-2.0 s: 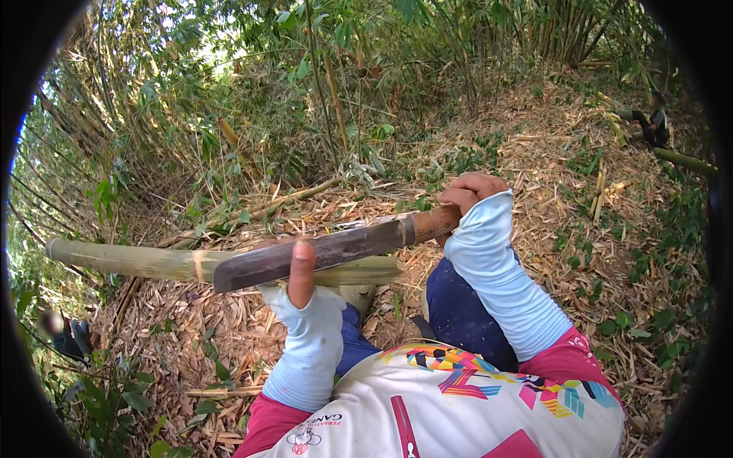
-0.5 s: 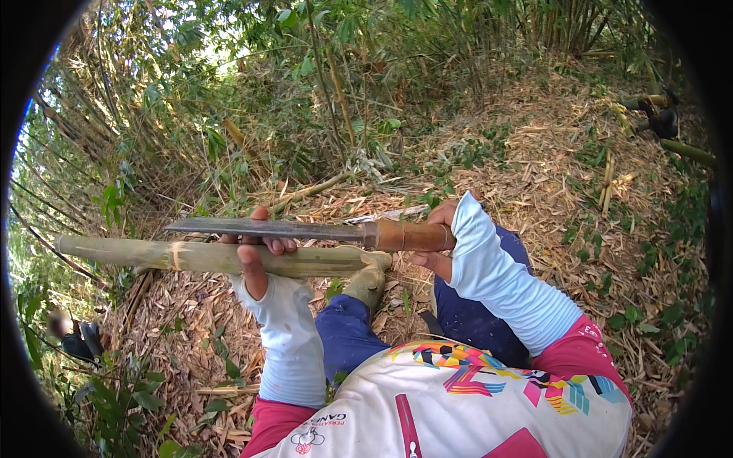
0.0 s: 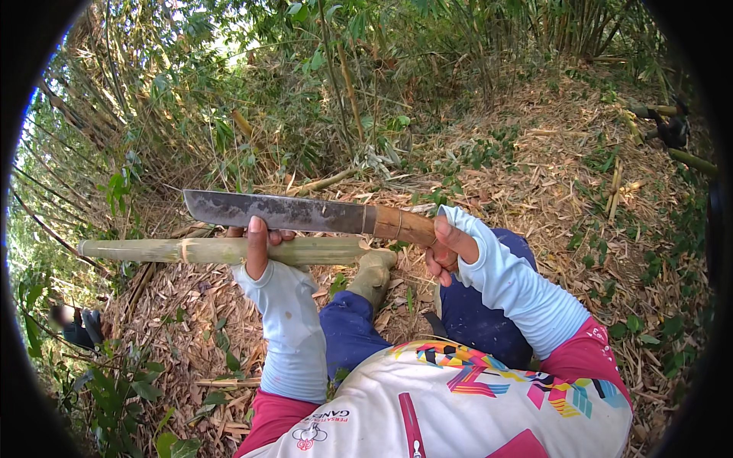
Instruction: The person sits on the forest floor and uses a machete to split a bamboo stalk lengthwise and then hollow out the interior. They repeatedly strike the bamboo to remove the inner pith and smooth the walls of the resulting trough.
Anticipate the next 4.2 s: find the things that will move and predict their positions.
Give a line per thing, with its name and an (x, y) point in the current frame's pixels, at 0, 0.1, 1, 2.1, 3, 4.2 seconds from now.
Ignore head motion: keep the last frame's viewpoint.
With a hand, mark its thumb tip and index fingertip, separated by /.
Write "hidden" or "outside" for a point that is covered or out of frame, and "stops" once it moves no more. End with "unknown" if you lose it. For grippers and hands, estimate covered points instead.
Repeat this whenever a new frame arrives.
machete with wooden handle: (324, 216) (325, 217) (325, 220) (324, 219) (370, 236) (429, 167)
split bamboo piece: (229, 251) (230, 250) (228, 253) (224, 255) (198, 177) (297, 221)
left hand: (250, 221)/(246, 219) (251, 221)/(245, 218) (254, 223)/(246, 220) (256, 220)/(247, 218) (344, 234)/(313, 209) (316, 290)/(344, 277)
right hand: (440, 220)/(433, 242) (441, 220)/(431, 242) (437, 224)/(429, 239) (439, 223)/(443, 237) (421, 321)/(421, 311) (421, 255)/(431, 247)

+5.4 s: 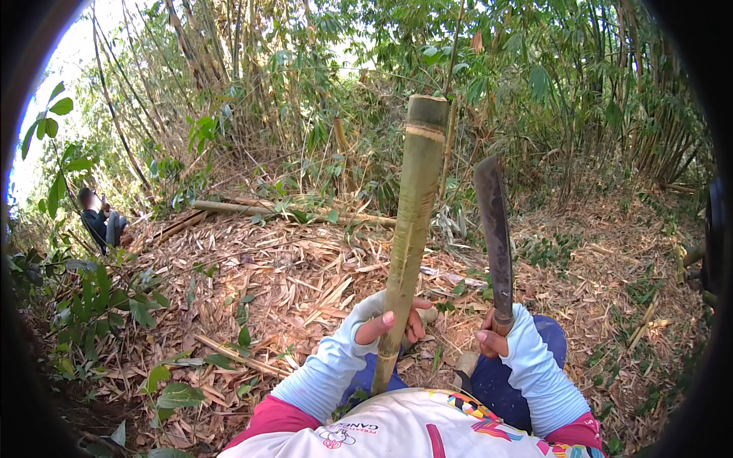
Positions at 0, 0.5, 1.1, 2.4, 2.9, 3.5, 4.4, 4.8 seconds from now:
machete with wooden handle: (499, 254) (494, 259) (490, 262) (480, 266) stops
split bamboo piece: (409, 246) (407, 246) (406, 246) (378, 264) (386, 260) (390, 260) (404, 252) (402, 250)
left hand: (393, 314)/(424, 303) (392, 317)/(421, 303) (392, 313)/(421, 301) (383, 296)/(370, 285) (387, 301)/(376, 291) (395, 323)/(388, 314) (404, 333)/(400, 320) (403, 317)/(393, 287)

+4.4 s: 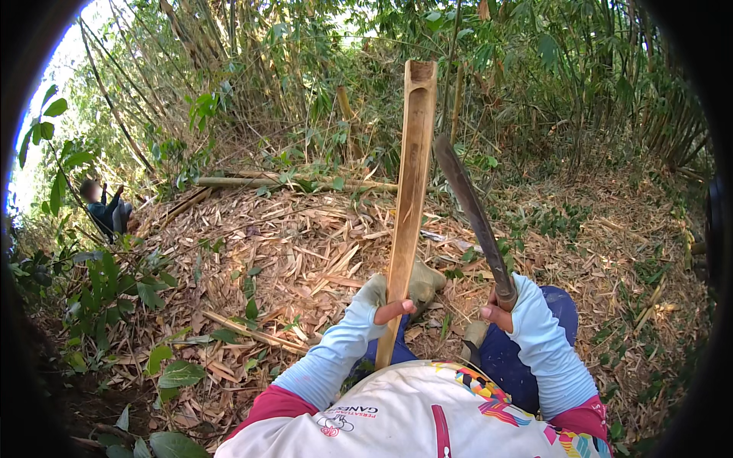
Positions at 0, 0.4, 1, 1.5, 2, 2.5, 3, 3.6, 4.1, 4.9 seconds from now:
machete with wooden handle: (482, 231) (484, 232) (490, 227) (491, 229) (493, 228) (495, 225) (496, 225) (557, 195) (557, 197) (548, 205)
split bamboo piece: (409, 215) (406, 213) (411, 203) (408, 205) (392, 208) (396, 211) (381, 212) (503, 234) stops
left hand: (409, 301)/(406, 287) (407, 284)/(398, 252) (407, 234)/(397, 225) (381, 223)/(374, 221) (361, 204)/(369, 213) (346, 196)/(353, 197) (345, 166)/(355, 174) (442, 198)/(441, 203) (461, 198)/(459, 197) (439, 197)/(415, 159)
right hand: (481, 313)/(495, 300) (480, 314)/(495, 302) (482, 311)/(497, 301) (484, 310)/(499, 302) (486, 309)/(500, 303) (487, 310)/(500, 303) (486, 310)/(499, 302) (492, 262)/(502, 242) (492, 267)/(484, 239) (498, 260)/(481, 242)

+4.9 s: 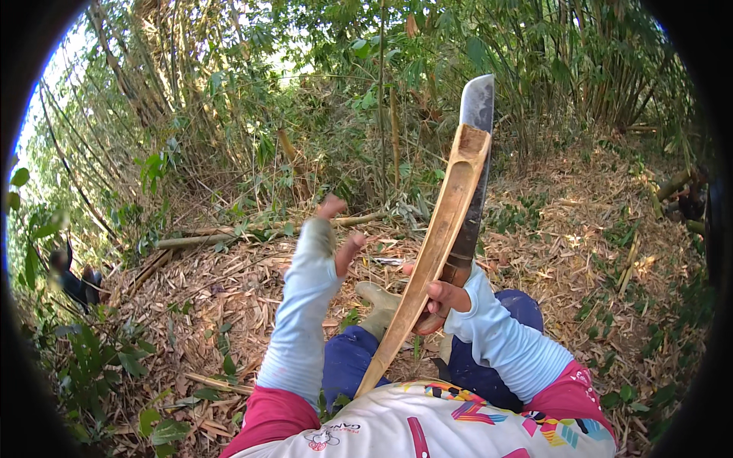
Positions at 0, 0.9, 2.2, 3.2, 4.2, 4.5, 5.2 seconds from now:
machete with wooden handle: (472, 218) (430, 175) (361, 298) (366, 295) (370, 260) (370, 259) (373, 252)
split bamboo piece: (433, 258) (399, 251) (394, 248) (394, 252) (398, 272) (403, 271) (403, 269)
left hand: (361, 236)/(335, 203) (402, 298)/(405, 265) (427, 302)/(408, 285) (429, 311)/(411, 298) stops
right hand: (428, 285)/(412, 269) (465, 224)/(476, 212) (434, 247)/(441, 242) (438, 247)/(441, 235) (458, 221)/(465, 224) (463, 218)/(462, 210) (468, 222)/(462, 213)

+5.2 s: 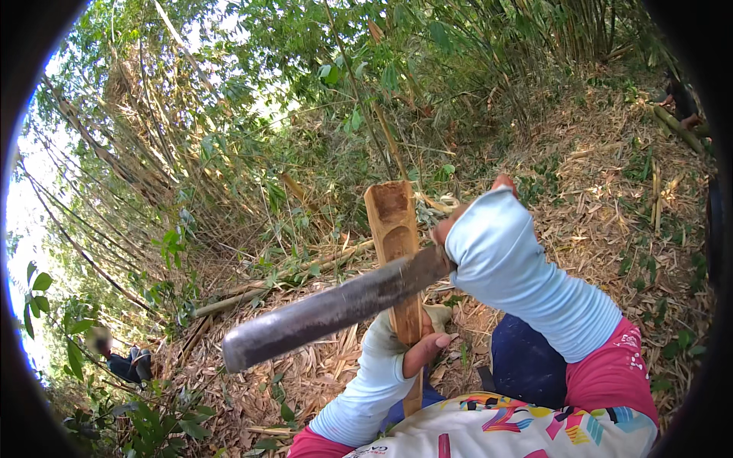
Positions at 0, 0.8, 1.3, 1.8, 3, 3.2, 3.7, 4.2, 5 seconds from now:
machete with wooden handle: (366, 295) (353, 285) (350, 250) (368, 319) (347, 248) (350, 250) (356, 279) (429, 92) (453, 75)
split bamboo piece: (405, 301) (400, 296) (407, 296) (384, 285) (396, 296) (393, 292) (396, 297) (406, 296) (412, 285)
left hand: (445, 334)/(426, 327) (444, 332)/(421, 320) (450, 333)/(426, 323) (432, 328)/(408, 311) (443, 337)/(415, 323) (442, 332)/(414, 321) (444, 336)/(418, 326) (450, 343)/(427, 326) (451, 323)/(431, 306)
right hand: (458, 235)/(449, 227) (434, 227)/(435, 218) (450, 226)/(451, 219) (428, 260)/(439, 251) (441, 225)/(439, 213) (450, 226)/(444, 215) (442, 216)/(436, 202) (447, 159)/(456, 151) (433, 171)/(447, 166)

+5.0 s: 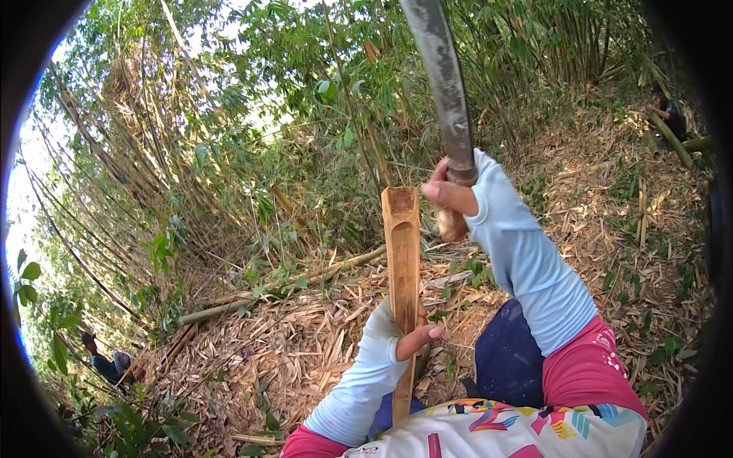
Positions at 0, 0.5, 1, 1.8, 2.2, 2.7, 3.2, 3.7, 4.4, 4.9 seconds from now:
machete with wooden handle: (451, 103) (424, 139) (370, 313) (354, 306) (360, 326) (349, 268) (349, 273) (373, 315) (379, 112) (465, 160)
split bamboo piece: (404, 292) (395, 291) (391, 280) (393, 306) (391, 289) (395, 294) (389, 296) (387, 283) (412, 294) (397, 294)
left hand: (440, 327)/(421, 312) (433, 315)/(411, 301) (430, 315)/(412, 308) (428, 322)/(405, 305) (426, 328)/(408, 308) (428, 323)/(409, 315) (424, 327)/(404, 315) (424, 317)/(402, 310) (436, 328)/(417, 319) (436, 325)/(412, 304)
right hand: (428, 187)/(441, 184) (469, 198)/(476, 188) (424, 279)/(431, 270) (396, 277)/(429, 281) (405, 273)/(424, 272) (421, 243)/(425, 237) (405, 262)/(423, 236) (416, 257)/(433, 247) (437, 154)/(436, 147) (465, 218)/(476, 213)

